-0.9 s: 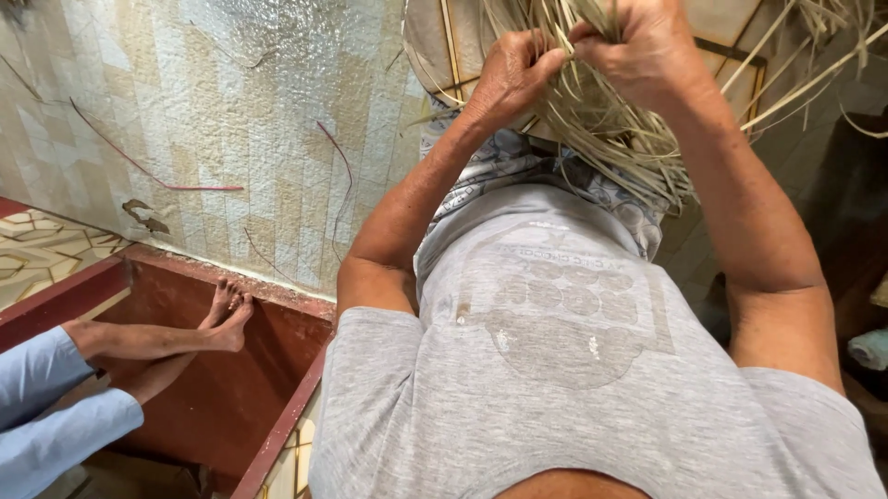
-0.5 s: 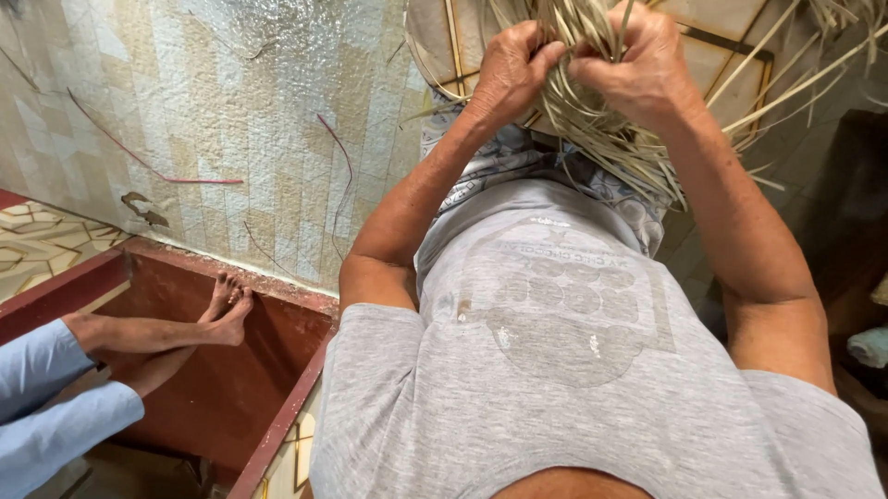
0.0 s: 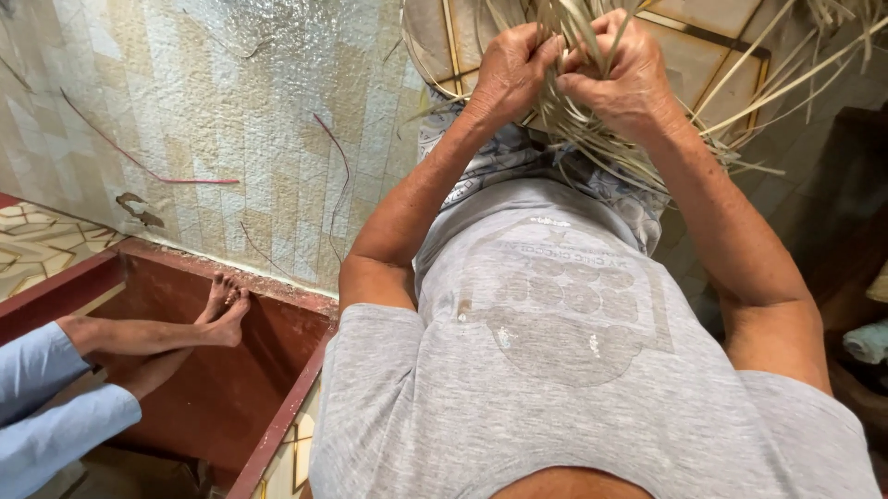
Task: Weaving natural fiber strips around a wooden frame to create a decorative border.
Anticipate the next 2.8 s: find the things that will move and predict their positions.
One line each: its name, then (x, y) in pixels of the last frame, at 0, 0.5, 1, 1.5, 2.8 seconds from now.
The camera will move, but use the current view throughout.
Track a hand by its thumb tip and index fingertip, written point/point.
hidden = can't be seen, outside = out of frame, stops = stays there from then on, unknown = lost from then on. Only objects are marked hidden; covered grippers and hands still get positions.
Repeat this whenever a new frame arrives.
left hand: (562, 45)/(549, 62) (564, 50)/(554, 61) (565, 50)/(555, 56) (565, 44)/(558, 53) (589, 37)/(562, 55)
right hand: (564, 80)/(567, 71) (585, 73)/(612, 106) (585, 83)/(577, 89) (587, 42)/(572, 27) (578, 80)/(612, 19)

